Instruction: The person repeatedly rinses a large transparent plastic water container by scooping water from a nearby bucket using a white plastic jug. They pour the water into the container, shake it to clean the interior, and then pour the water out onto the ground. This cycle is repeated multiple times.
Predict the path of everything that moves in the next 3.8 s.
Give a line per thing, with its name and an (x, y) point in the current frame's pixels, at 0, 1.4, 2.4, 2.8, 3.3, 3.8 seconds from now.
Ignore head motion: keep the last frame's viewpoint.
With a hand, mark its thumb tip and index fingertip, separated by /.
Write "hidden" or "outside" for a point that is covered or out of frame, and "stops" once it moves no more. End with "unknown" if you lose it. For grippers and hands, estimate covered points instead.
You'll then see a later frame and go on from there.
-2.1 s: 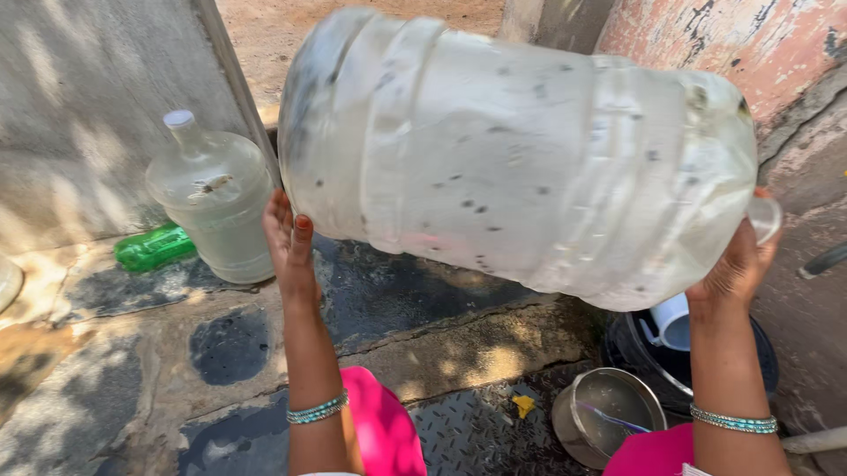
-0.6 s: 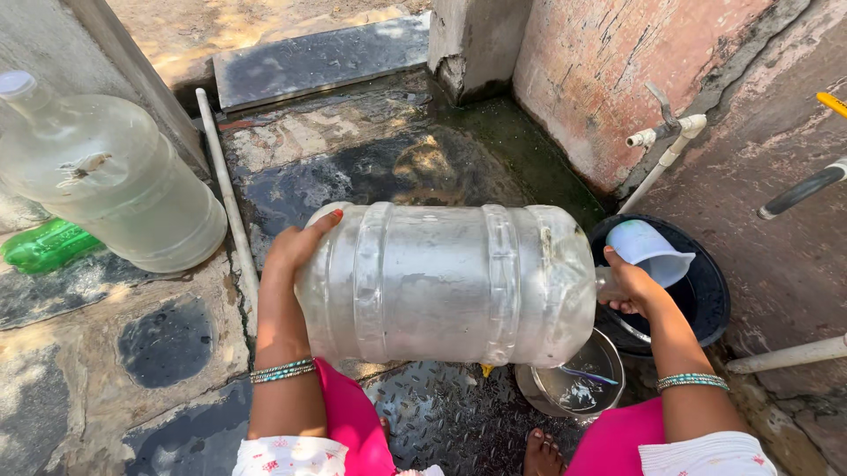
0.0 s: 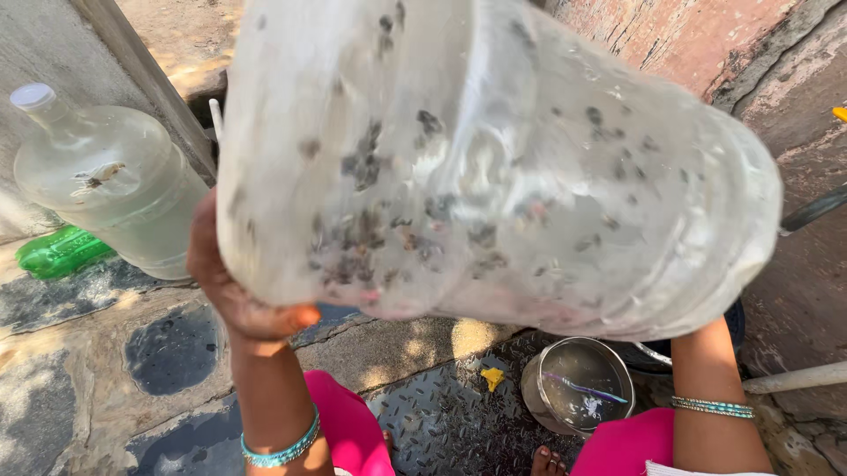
large transparent plastic water container: (490, 172) (458, 274) (463, 275) (491, 171) (464, 291) (508, 190)
left hand: (312, 293)/(248, 181) (349, 227)/(310, 243) (360, 227)/(321, 233) (289, 292)/(227, 180) (366, 226)/(328, 240) (336, 273)/(247, 178)
right hand: (694, 197)/(663, 196) (641, 234)/(625, 253) (640, 242)/(626, 286) (795, 185)/(723, 176) (634, 249)/(620, 286) (732, 198)/(690, 187)

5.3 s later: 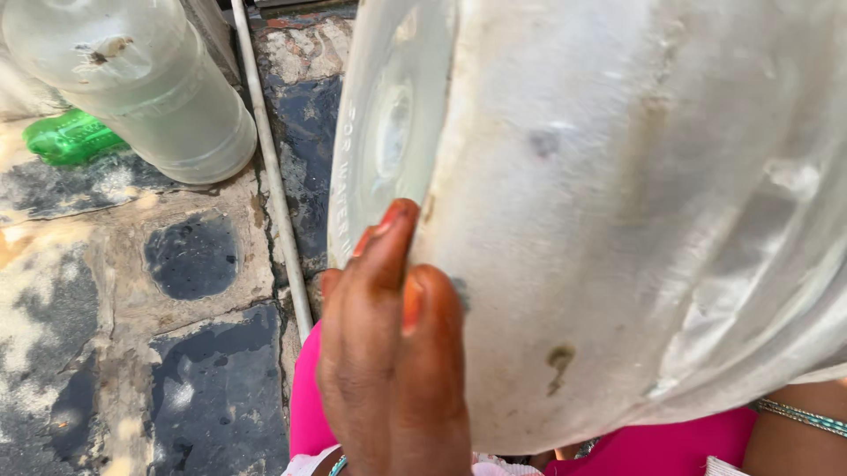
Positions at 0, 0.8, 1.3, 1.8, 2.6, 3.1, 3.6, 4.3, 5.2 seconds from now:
large transparent plastic water container: (622, 212) (586, 126) (603, 108) (605, 119) (560, 178) (562, 156) (608, 92) (516, 232) (511, 224)
left hand: (426, 268)/(424, 247) (383, 123)/(350, 67) (388, 126)/(369, 79) (336, 90)/(350, 102) (399, 143)/(370, 133) (428, 139)/(381, 101) (366, 166)/(342, 70) (412, 146)/(374, 159) (420, 154)/(359, 156)
right hand: outside/(794, 178) outside/(799, 194) outside/(784, 174) outside (822, 199)/(787, 199) (779, 199)/(744, 197) outside/(814, 181) (704, 220)/(678, 255) (693, 221)/(674, 239)

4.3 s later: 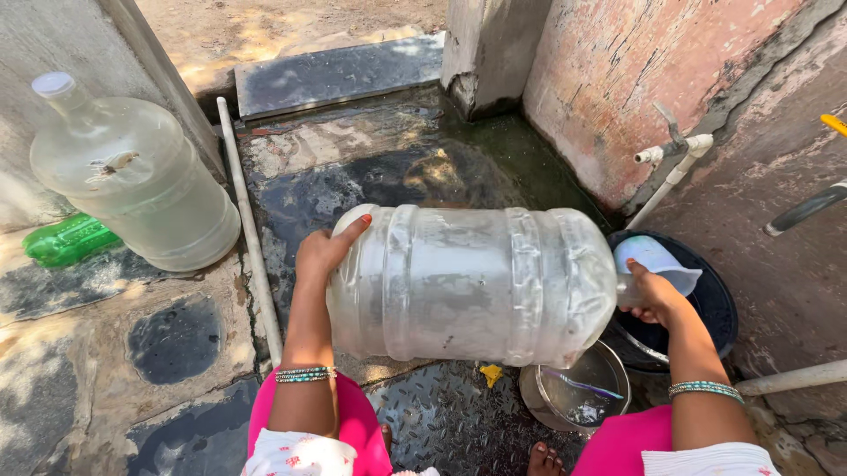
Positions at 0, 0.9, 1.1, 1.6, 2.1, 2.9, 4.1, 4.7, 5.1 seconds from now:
large transparent plastic water container: (470, 284) (465, 277) (475, 255) (507, 174) (466, 240) (459, 289) (480, 226) (461, 226) (467, 212)
left hand: (365, 220)/(337, 234) (371, 226)/(324, 233) (367, 220)/(327, 218) (357, 240)/(313, 165) (344, 215)/(313, 206) (365, 230)/(326, 244) (348, 212)/(328, 198) (326, 207)/(297, 195) (326, 222)/(314, 197)
right hand: (634, 255)/(622, 289) (627, 258)/(618, 276) (663, 239)/(641, 251) (719, 215)/(682, 210) (646, 237)/(631, 256) (618, 265)/(611, 301) (668, 243)/(649, 249) (646, 241)/(622, 251) (667, 231)/(648, 234)

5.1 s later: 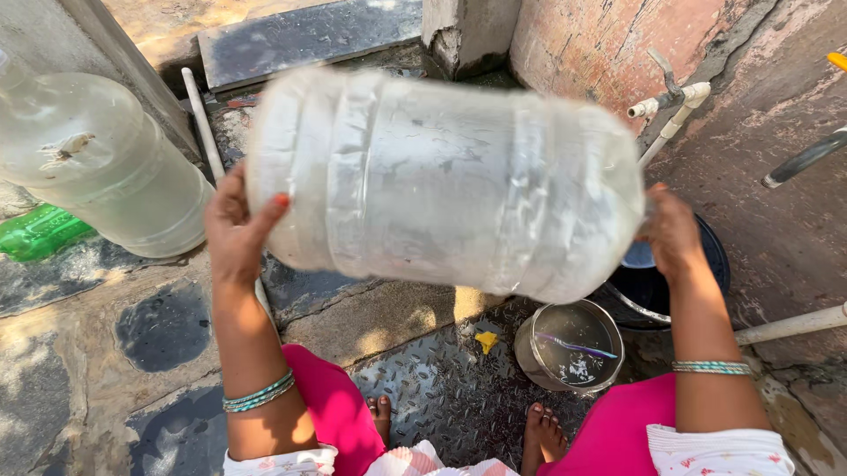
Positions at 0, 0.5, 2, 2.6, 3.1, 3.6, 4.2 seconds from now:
large transparent plastic water container: (443, 182) (462, 163) (480, 131) (448, 270) (475, 157) (465, 263) (445, 197)
left hand: (283, 203)/(272, 174) (290, 208)/(266, 164) (220, 218)/(225, 144) (333, 216)/(296, 223) (281, 183)/(250, 129) (336, 225)/(316, 225) (311, 221)/(266, 178)
right hand: (655, 193)/(636, 197) (684, 186)/(653, 192) (731, 184)/(701, 152) (620, 218)/(602, 248) (710, 187)/(670, 177) (659, 222)/(636, 246) (653, 197)/(627, 207)

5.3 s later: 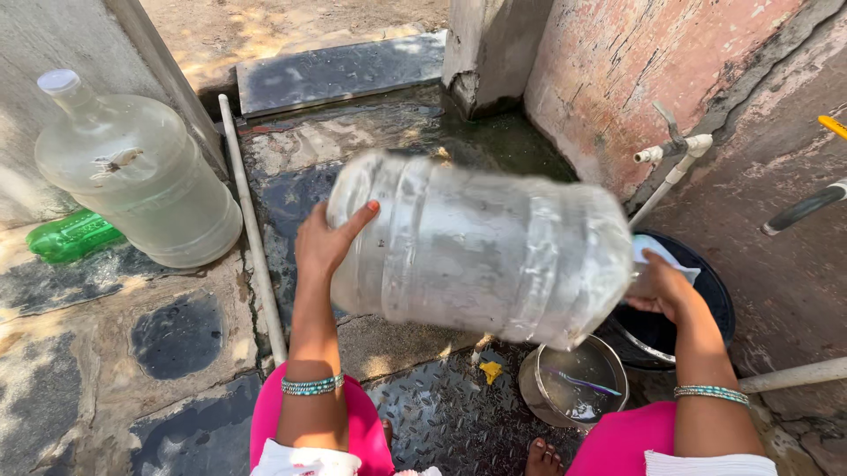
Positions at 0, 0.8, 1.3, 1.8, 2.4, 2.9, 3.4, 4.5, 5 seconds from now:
large transparent plastic water container: (476, 249) (487, 183) (439, 282) (466, 174) (466, 271) (468, 172) (468, 285) (483, 208) (468, 215)
left hand: (374, 213)/(335, 207) (362, 208)/(318, 160) (359, 218)/(323, 227) (312, 188)/(305, 152) (380, 202)/(336, 211) (333, 242)/(281, 151) (382, 214)/(333, 228) (327, 202)/(310, 182) (348, 191)/(315, 189)
right hand: (647, 250)/(627, 269) (708, 224)/(657, 238) (603, 302)/(592, 337) (710, 235)/(675, 227) (632, 258)/(618, 282) (761, 215)/(717, 208) (629, 269)/(618, 287) (686, 228)/(675, 229) (659, 222)/(632, 236)

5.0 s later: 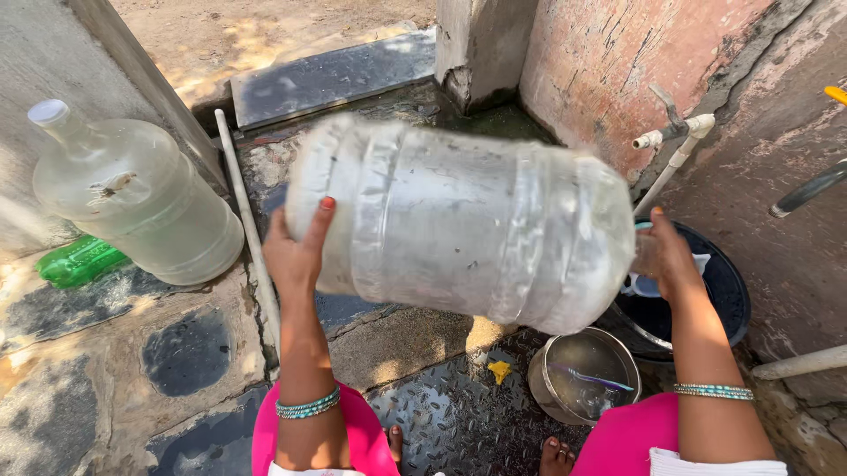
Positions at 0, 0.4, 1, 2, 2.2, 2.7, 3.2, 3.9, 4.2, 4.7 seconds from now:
large transparent plastic water container: (459, 222) (486, 208) (476, 281) (470, 301) (464, 231) (540, 208) (587, 183) (661, 164) (673, 212) (653, 236)
left hand: (333, 211)/(303, 211) (307, 215)/(318, 206) (369, 225)/(330, 244) (374, 238)/(334, 248) (346, 221)/(324, 196) (555, 234)/(493, 122) (619, 210)/(578, 40) (566, 294)/(537, 262) (608, 312)/(575, 282) (626, 327)/(598, 298)
right hand: (659, 210)/(633, 227) (699, 218)/(685, 221) (646, 242)/(632, 267) (633, 265)/(624, 288) (673, 226)/(653, 234) (586, 243)/(561, 237) (564, 231)/(539, 221) (590, 279)/(565, 258) (649, 301)/(624, 276) (609, 335)/(602, 329)

